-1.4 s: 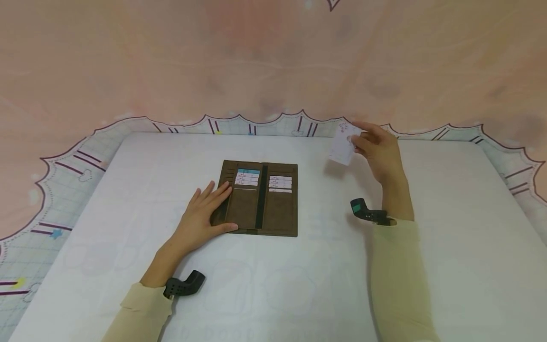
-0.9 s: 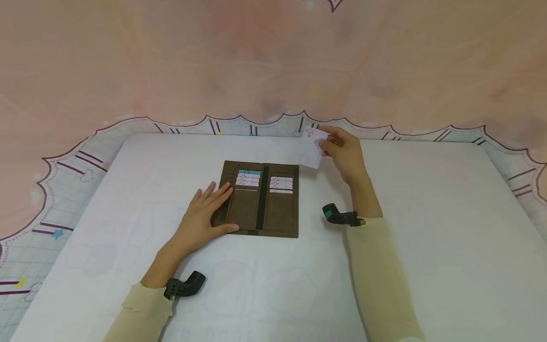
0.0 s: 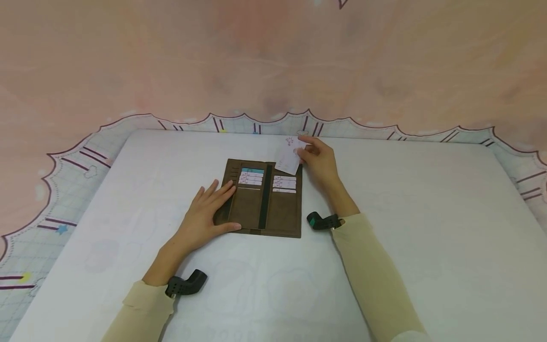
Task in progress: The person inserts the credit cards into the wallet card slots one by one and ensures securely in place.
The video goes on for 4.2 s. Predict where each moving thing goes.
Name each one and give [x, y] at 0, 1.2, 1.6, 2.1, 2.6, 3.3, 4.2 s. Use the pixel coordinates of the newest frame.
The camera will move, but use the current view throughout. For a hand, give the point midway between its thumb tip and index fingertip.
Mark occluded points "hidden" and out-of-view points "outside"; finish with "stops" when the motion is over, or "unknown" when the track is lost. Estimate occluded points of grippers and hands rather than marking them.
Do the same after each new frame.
white credit card with pink print: [290, 156] [286, 161] [286, 162] [286, 164] [286, 166] stops
right hand: [293, 143] [288, 150] [287, 152] [286, 153] [285, 155] [285, 158] [284, 163]

